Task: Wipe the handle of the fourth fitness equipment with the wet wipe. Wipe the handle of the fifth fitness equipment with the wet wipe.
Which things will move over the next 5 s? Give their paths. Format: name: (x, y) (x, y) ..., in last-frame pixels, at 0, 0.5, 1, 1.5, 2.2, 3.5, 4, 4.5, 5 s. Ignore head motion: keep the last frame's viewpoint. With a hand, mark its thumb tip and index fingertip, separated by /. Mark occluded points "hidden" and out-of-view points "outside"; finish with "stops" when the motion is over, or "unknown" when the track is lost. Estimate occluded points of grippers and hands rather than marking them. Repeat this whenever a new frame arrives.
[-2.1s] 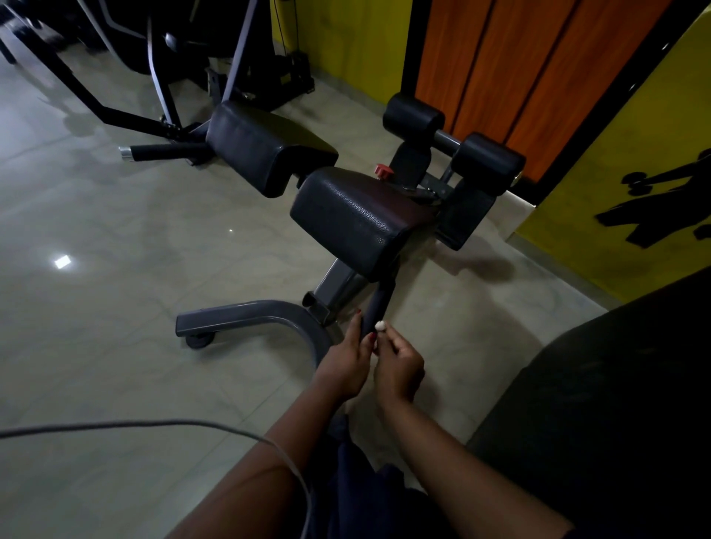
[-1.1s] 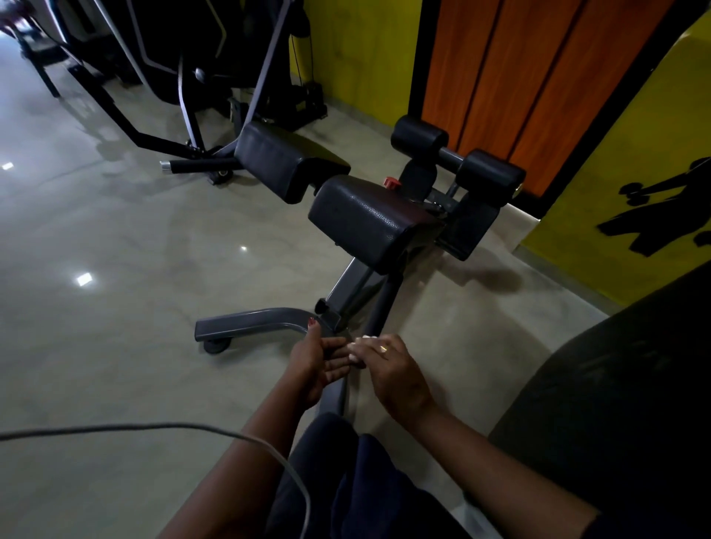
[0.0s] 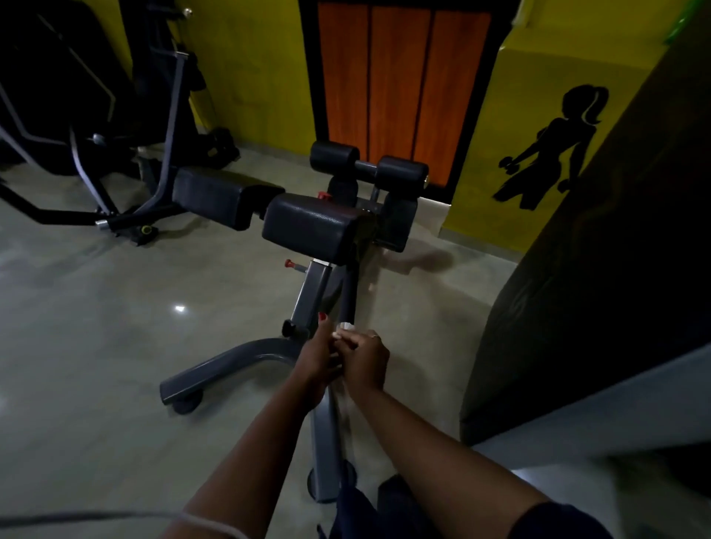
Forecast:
white wet wipe: (344, 328) (432, 357) outside outside outside outside outside outside outside
left hand: (326, 318)/(353, 337) (434, 370)/(441, 362) outside outside outside outside outside outside outside
right hand: (340, 341)/(342, 331) (438, 356)/(440, 357) outside outside outside outside outside outside outside

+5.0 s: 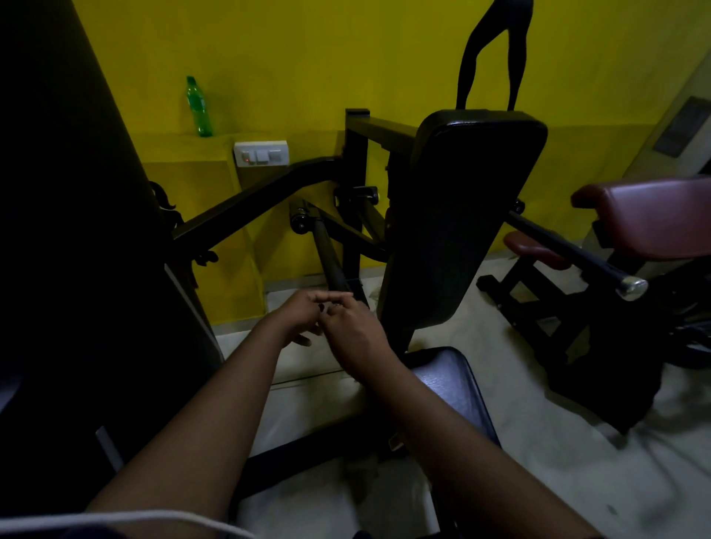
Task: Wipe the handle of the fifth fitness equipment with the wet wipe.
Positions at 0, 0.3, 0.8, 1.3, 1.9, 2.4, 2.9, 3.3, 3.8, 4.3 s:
white wet wipe: (349, 326) (346, 321) (353, 308) (341, 298) (361, 317) (358, 343) (349, 304) (339, 311) (338, 313) (337, 300)
left hand: (317, 316)/(353, 298) (330, 310)/(352, 293) (362, 326)/(344, 288) (362, 329)/(345, 314) (355, 330)/(340, 311) (355, 328)/(341, 307) (352, 331)/(347, 318) (355, 330)/(346, 324) (345, 329)/(338, 332) (357, 332)/(342, 316)
right hand: (331, 325)/(326, 319) (363, 331)/(353, 320) (358, 304)/(354, 297) (349, 298)/(344, 292) (352, 325)/(347, 322) (340, 335)/(334, 330) (358, 308)/(348, 295) (348, 309)/(334, 309) (336, 304)/(332, 310) (353, 301)/(338, 300)

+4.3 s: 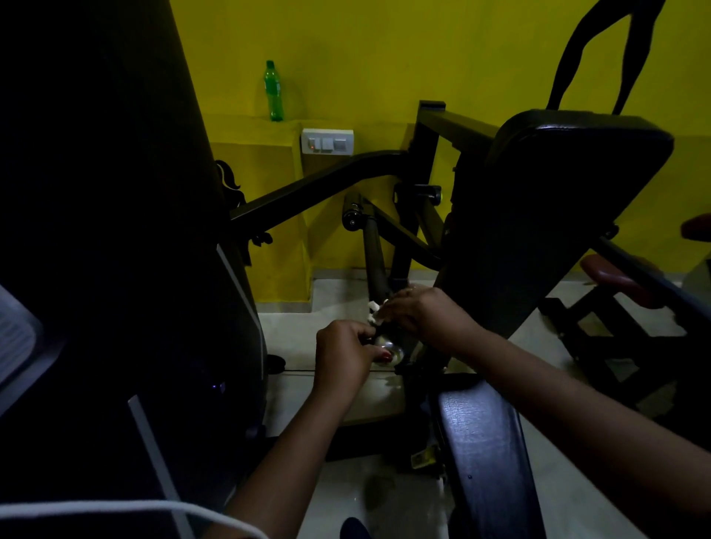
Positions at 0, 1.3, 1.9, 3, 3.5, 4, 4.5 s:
white wet wipe: (374, 312) (392, 305) (381, 299) (376, 294) (386, 294) (359, 298) (361, 289)
left hand: (391, 353)/(377, 331) (395, 346)/(388, 342) (380, 312)/(384, 325) (360, 310)/(371, 315) (358, 308)/(362, 299) (360, 309)/(355, 312) (360, 306)/(352, 305)
right hand: (392, 317)/(376, 312) (396, 313)/(392, 305) (387, 304)/(383, 297) (388, 288)/(377, 288) (387, 301)/(383, 298) (359, 303)/(353, 296) (363, 300)/(357, 293)

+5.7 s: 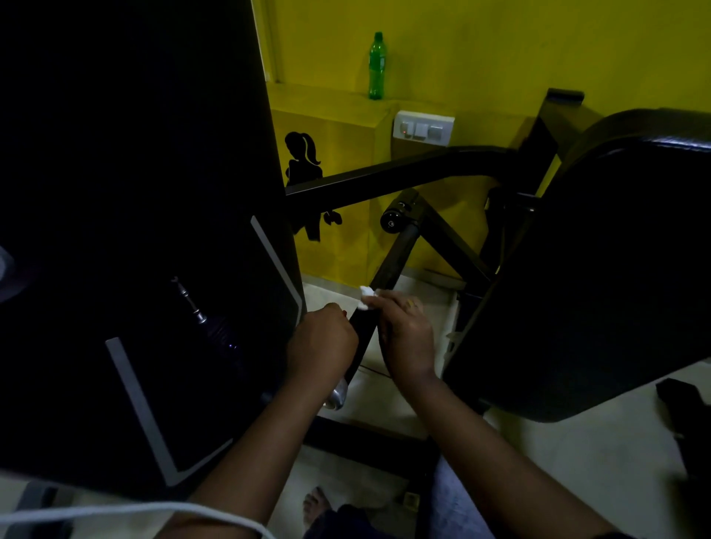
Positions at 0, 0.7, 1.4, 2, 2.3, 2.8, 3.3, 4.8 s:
white wet wipe: (367, 296) (351, 309) (385, 276) (358, 291) (371, 281) (396, 295) (380, 284) (361, 290)
left hand: (337, 314)/(338, 328) (328, 305)/(339, 313) (358, 307)/(367, 310) (356, 316)/(372, 309) (357, 313)/(372, 304) (360, 309)/(374, 302) (359, 309)/(372, 297) (358, 312)/(366, 307)
right hand: (376, 314)/(368, 300) (364, 320)/(352, 312) (391, 289)/(383, 275) (348, 311)/(348, 303) (364, 301)/(365, 285) (390, 299)/(391, 295) (387, 303)/(378, 285) (386, 285)/(362, 286)

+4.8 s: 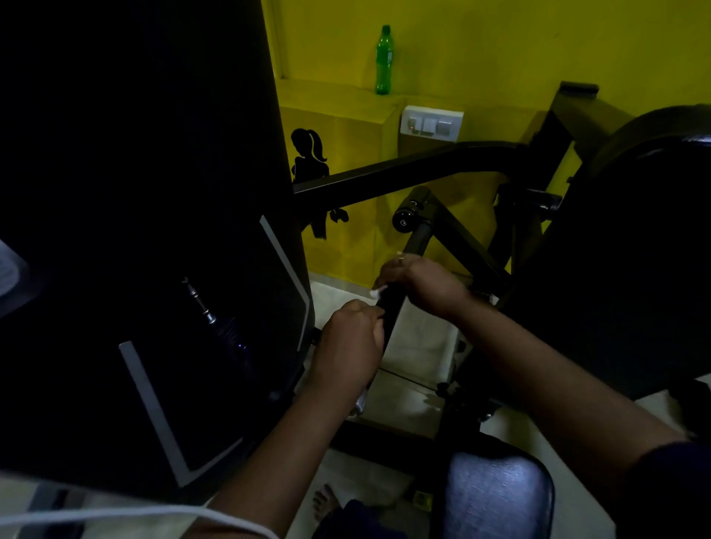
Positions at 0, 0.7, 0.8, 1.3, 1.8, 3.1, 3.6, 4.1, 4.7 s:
white wet wipe: (375, 292) (409, 303) (407, 303) (410, 289) (417, 272) (390, 267) (385, 277) (407, 270) (380, 278)
left hand: (375, 316)/(383, 311) (380, 308)/(385, 299) (379, 308)/(386, 299) (380, 308)/(388, 296) (385, 306)/(384, 280) (393, 298)/(393, 278) (392, 299)/(393, 278) (391, 295)/(394, 281) (394, 295)/(389, 267)
right hand: (400, 287)/(376, 288) (400, 310)/(399, 301) (397, 302)/(385, 300) (398, 300)/(399, 288) (411, 268)/(415, 267) (398, 265)/(391, 263) (395, 271)/(383, 269) (413, 290)/(411, 271) (387, 294)/(378, 286)

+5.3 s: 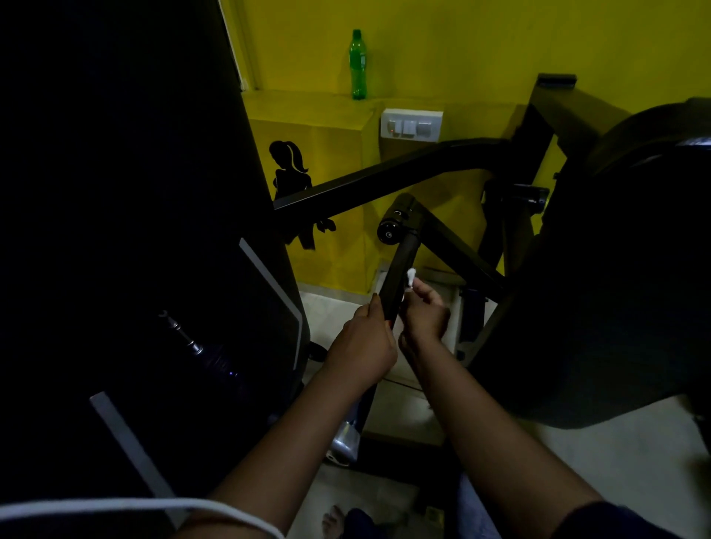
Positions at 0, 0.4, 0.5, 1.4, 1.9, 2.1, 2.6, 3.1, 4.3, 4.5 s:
white wet wipe: (411, 277) (402, 262) (398, 271) (378, 287) (387, 276) (395, 256) (414, 275) (413, 273) (400, 250) (391, 265)
left hand: (388, 317)/(375, 285) (391, 309)/(374, 279) (393, 309)/(377, 280) (388, 312)/(376, 295) (390, 312)/(381, 284) (390, 316)/(378, 284) (396, 307)/(380, 284) (395, 301)/(384, 286) (395, 287)/(386, 284) (395, 287)/(387, 280)
right hand: (407, 290)/(407, 284) (410, 275)/(404, 260) (406, 288)/(398, 273) (378, 281)/(376, 286) (394, 293)/(387, 286) (407, 271)/(397, 257) (408, 282)/(403, 282) (401, 285)/(397, 279) (409, 255)/(402, 251) (404, 277)/(392, 273)

